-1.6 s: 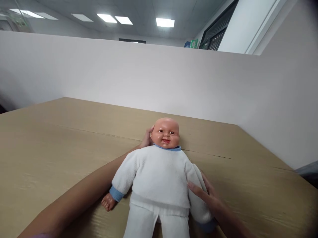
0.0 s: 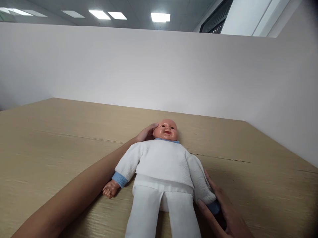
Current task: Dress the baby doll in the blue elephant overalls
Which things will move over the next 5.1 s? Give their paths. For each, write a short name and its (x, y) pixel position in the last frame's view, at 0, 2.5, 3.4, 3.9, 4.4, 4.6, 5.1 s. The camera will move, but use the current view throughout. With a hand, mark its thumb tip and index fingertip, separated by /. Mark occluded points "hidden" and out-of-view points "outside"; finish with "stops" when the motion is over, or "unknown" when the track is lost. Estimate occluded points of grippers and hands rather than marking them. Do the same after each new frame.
baby doll in white outfit: (163, 177) (156, 181) stops
left hand: (160, 124)/(167, 127) outside unknown

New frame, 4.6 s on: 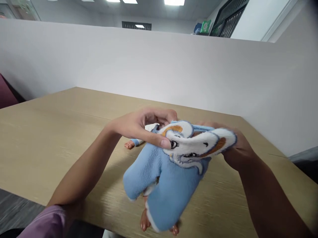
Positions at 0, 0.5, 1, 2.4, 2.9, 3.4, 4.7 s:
blue elephant overalls: (171, 169) (168, 158) (177, 163) (177, 158) (185, 148) (184, 172) (164, 181)
left hand: (171, 151)/(170, 136) (176, 137)/(168, 127) (161, 147)/(167, 123) (167, 137)/(163, 134) (167, 152)/(158, 144) unknown
right hand: (209, 140)/(196, 144) (204, 117)/(198, 121) (195, 156)/(191, 150) (187, 170)/(171, 150) unknown

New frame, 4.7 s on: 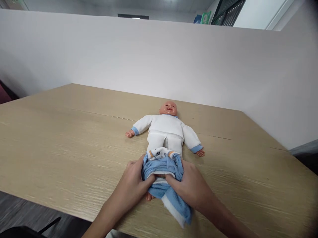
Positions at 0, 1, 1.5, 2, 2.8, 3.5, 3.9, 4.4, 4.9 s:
blue elephant overalls: (165, 177) (159, 198) (164, 185) (168, 177) (181, 185) (179, 182) (182, 178) (186, 181) (182, 172)
left hand: (152, 173)/(155, 165) (145, 200)/(146, 176) (144, 181)/(148, 163) (145, 179)/(151, 159) (186, 168)/(187, 164) (183, 170)/(189, 166) (178, 168)/(179, 164) (173, 175)/(179, 169) (175, 179)/(182, 173)
right hand: (169, 175)/(165, 169) (167, 201)/(158, 168) (170, 189)/(169, 185) (180, 166)/(171, 150) (211, 186)/(186, 171) (199, 171)/(182, 160) (198, 154)/(183, 151) (199, 160)/(187, 159) (200, 159)/(187, 158)

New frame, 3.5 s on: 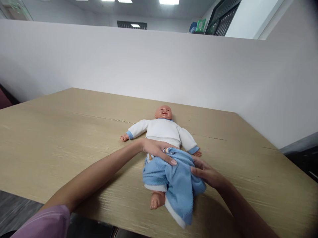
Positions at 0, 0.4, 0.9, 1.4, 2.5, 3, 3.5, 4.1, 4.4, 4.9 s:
blue elephant overalls: (173, 178) (176, 175) (180, 177) (176, 169) (174, 197) (173, 199) (172, 185) (163, 177) (163, 166) (161, 167)
left hand: (177, 167)/(183, 164) (172, 165)/(173, 162) (167, 171)/(173, 167) (168, 174)/(175, 170) (170, 198)/(177, 177) (169, 198)/(175, 170) (168, 188)/(179, 169) (149, 178)/(150, 164) (151, 149)/(150, 149) (149, 150)/(154, 147)
right hand: (191, 168)/(176, 159) (191, 153)/(178, 151) (191, 158)/(181, 158) (192, 157)/(181, 157) (177, 202)/(176, 188) (184, 211)/(187, 202) (183, 193)/(188, 181) (187, 184)/(186, 176) (183, 157)/(181, 155) (178, 157)/(178, 159)

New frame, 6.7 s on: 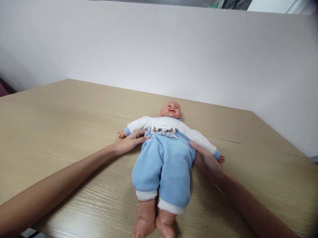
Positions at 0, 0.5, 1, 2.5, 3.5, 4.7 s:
left hand: (153, 137)/(153, 139) (145, 149)/(148, 144) (148, 138)/(149, 140) (149, 133)/(147, 138) (147, 135)/(144, 137) (150, 135)/(148, 137)
right hand: (189, 140)/(180, 139) (190, 162)/(186, 151) (192, 151)/(189, 151) (189, 147)/(184, 144) (190, 150)/(192, 154) (191, 152)/(189, 152)

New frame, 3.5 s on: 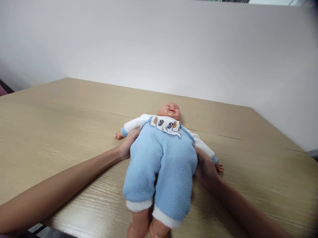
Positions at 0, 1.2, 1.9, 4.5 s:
left hand: (146, 133)/(143, 135) (149, 133)/(147, 134) (143, 141)/(145, 133) (143, 125)/(142, 131)
right hand: (189, 147)/(191, 151) (190, 149)/(188, 149) (179, 160)/(182, 145) (194, 144)/(191, 146)

